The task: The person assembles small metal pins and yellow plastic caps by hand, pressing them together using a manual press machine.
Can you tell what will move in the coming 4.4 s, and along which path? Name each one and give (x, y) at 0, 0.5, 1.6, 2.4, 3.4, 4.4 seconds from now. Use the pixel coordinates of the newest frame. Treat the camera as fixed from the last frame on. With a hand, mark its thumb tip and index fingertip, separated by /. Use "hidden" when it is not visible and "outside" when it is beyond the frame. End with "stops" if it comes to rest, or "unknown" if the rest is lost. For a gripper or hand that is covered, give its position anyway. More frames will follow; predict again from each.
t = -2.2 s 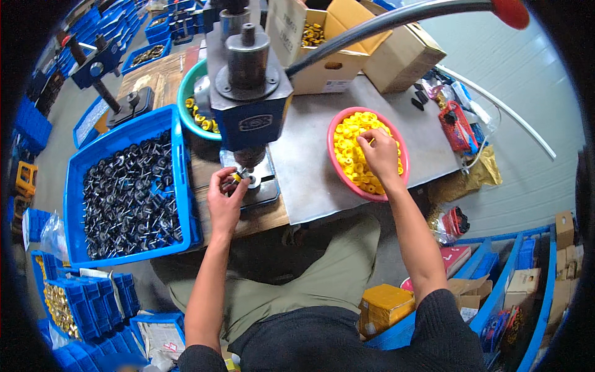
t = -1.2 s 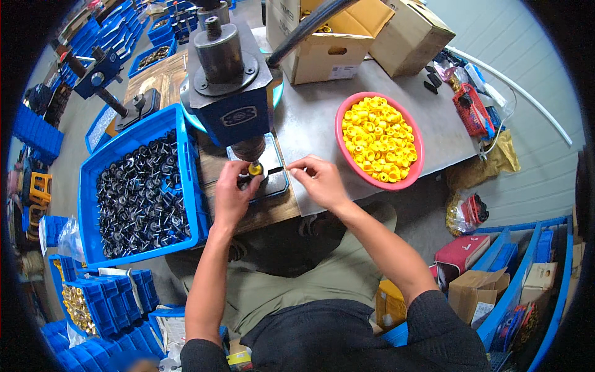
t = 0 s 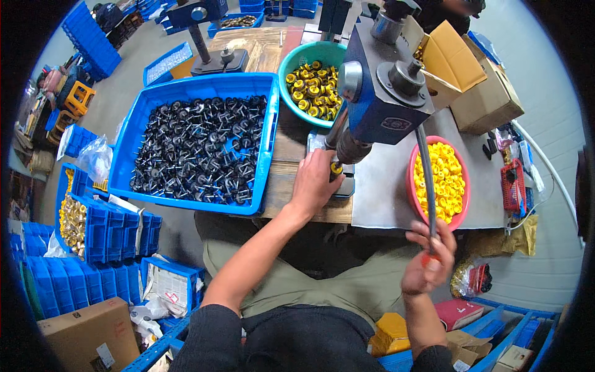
metal press lever with red knob: (429, 186) (506, 81) (506, 81) (506, 81) (447, 191) (495, 70)
black wheel with metal pin: (335, 170) (305, 176) hidden hidden hidden hidden
black wheel with metal pin: hidden hidden (295, 164) (334, 166) (331, 168) (313, 167)
left hand: (341, 177)/(333, 159) (300, 170)/(309, 161) (287, 160)/(286, 153) (328, 165)/(329, 159) (333, 177)/(324, 160) (317, 172)/(309, 161)
right hand: (437, 269)/(438, 240) (452, 134)/(451, 122) (342, 170)/(341, 158) (374, 196)/(371, 187) (475, 280)/(488, 229) (430, 170)/(426, 165)

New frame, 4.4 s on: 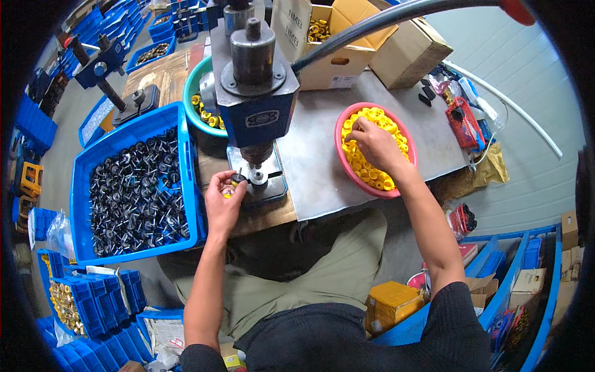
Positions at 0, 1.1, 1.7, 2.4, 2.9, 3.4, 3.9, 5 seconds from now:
metal press lever with red knob: (395, 15) (395, 15) (390, 11) (339, 162) (381, 18) stops
black wheel with metal pin: (238, 179) (245, 171) (257, 174) (256, 177) (240, 178) (115, 237) hidden hidden
yellow plastic cap: hidden (245, 169) (259, 171) (257, 174) (241, 176) hidden hidden hidden
left hand: (243, 183)/(233, 175) (249, 175)/(242, 168) (266, 178)/(250, 167) (266, 180)/(250, 167) (249, 178)/(239, 177) (106, 212)/(110, 219) (132, 228)/(128, 224) (238, 167)/(236, 166)
right hand: (357, 140)/(350, 136) (281, 178)/(272, 168) unknown

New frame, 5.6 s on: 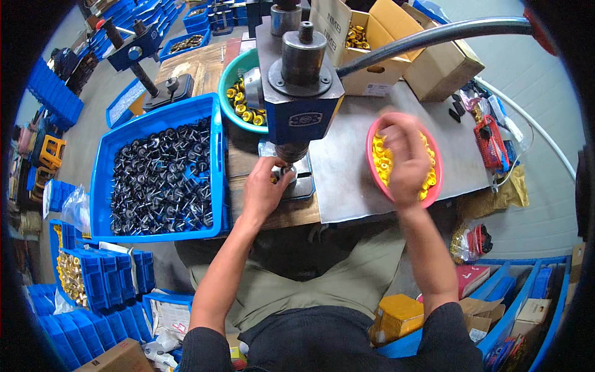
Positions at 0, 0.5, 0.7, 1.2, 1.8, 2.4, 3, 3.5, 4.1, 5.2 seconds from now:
metal press lever with red knob: (437, 34) (420, 149) (375, 168) (398, 37) (398, 37) (398, 37) (398, 37) (398, 37) (388, 165) (441, 40)
black wheel with metal pin: (287, 172) (291, 172) (292, 172) (286, 168) (270, 179) (270, 174) (278, 168) (284, 173) (286, 174) hidden
yellow plastic cap: hidden hidden hidden hidden (267, 180) (270, 173) (279, 166) (287, 170) (288, 171) hidden
yellow plastic cap: hidden hidden hidden hidden hidden (313, 168) (290, 173) hidden hidden hidden
left hand: (292, 174)/(282, 164) (294, 181)/(282, 167) (296, 182)/(283, 169) (293, 173)/(281, 162) (280, 183)/(272, 171) (278, 177)/(271, 170) (283, 173)/(275, 162) (294, 179)/(283, 167) (297, 179)/(280, 168) (254, 109)/(247, 92)
right hand: (397, 134)/(390, 115) (515, 246)/(520, 169) (406, 258)/(402, 226) unknown

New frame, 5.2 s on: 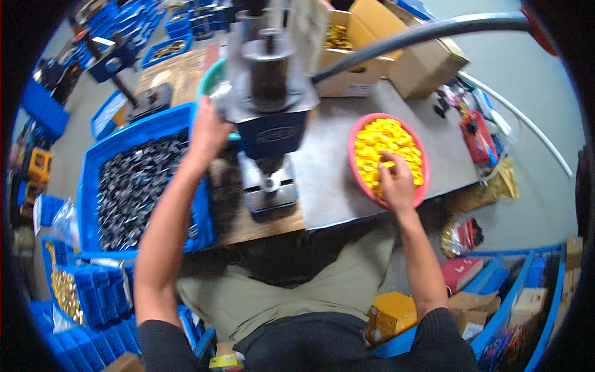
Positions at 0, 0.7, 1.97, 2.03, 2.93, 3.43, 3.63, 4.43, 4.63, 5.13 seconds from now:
metal press lever with red knob: (423, 33) (423, 33) (423, 33) (423, 33) (423, 33) (401, 137) (364, 176) (389, 31) stops
black wheel with metal pin: hidden hidden (220, 178) (239, 180) (269, 181) (273, 180) (272, 181) (254, 177) stops
yellow plastic cap: hidden hidden hidden (271, 180) hidden hidden hidden hidden (252, 180) (255, 178)
left hand: (229, 119)/(222, 102) (169, 149)/(169, 141) (212, 176)/(209, 175) (233, 179)/(230, 178) (275, 182)/(267, 175) (278, 186)/(266, 171) (278, 189)/(264, 175) (266, 181)/(252, 172) (261, 186)/(251, 176) (258, 181)/(251, 174)
right hand: (380, 165)/(381, 154) (370, 151)/(368, 145) (278, 179)/(277, 171) (277, 179)/(275, 172) (393, 141)/(388, 124) (543, 252)/(552, 182) (402, 245)/(406, 206) (364, 129)/(367, 125) (363, 159)/(367, 156) (275, 177)/(276, 180)

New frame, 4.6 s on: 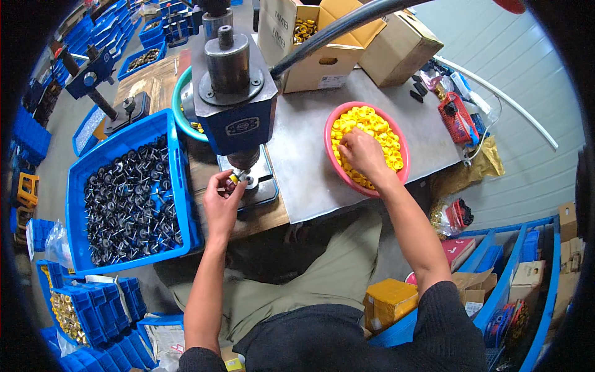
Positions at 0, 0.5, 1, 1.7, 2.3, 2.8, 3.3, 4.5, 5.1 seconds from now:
metal press lever with red knob: (363, 15) (363, 15) (363, 15) (386, 23) (317, 164) (374, 17) stops
black wheel with metal pin: (237, 177) (237, 177) (245, 179) (251, 178) (249, 182) (238, 189) hidden hidden hidden
yellow plastic cap: (233, 179) (237, 176) (247, 176) (253, 175) (250, 179) hidden hidden hidden hidden
left hand: (243, 184)/(232, 174) (240, 180)/(232, 173) (249, 182)/(241, 174) (259, 185)/(244, 173) (258, 187)/(242, 175) (233, 188)/(231, 180) (111, 204)/(107, 198) (235, 180)/(231, 179) (234, 175)/(232, 175)
right hand: (343, 148)/(348, 145) (257, 173)/(258, 177) (278, 181)/(278, 180) (536, 64)/(511, 34) (370, 239)/(352, 212) (401, 23)/(350, 24) (345, 151)/(341, 145) (357, 146)/(355, 144) (261, 176)/(257, 171)

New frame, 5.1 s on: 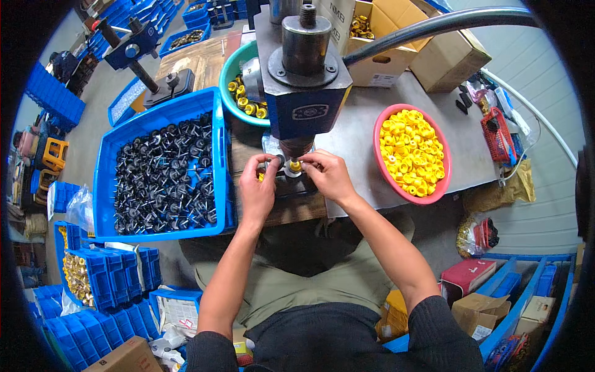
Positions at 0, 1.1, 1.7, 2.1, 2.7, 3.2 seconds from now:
metal press lever with red knob: (442, 23) (442, 66) (362, 159) (453, 24) stops
black wheel with metal pin: (279, 161) (290, 167) (284, 172) (280, 163) (276, 170) (274, 168)
yellow plastic cap: (295, 166) hidden hidden hidden (273, 171) (274, 167)
left hand: (276, 161)/(274, 161) (291, 175)/(280, 160) (293, 177)/(280, 161) (287, 173)/(278, 161) stops
right hand: (304, 166)/(300, 160) (568, 144)/(558, 91) (404, 240)/(395, 211) (447, 28)/(421, 21) (395, 123)/(394, 124) (339, 159)/(335, 147)

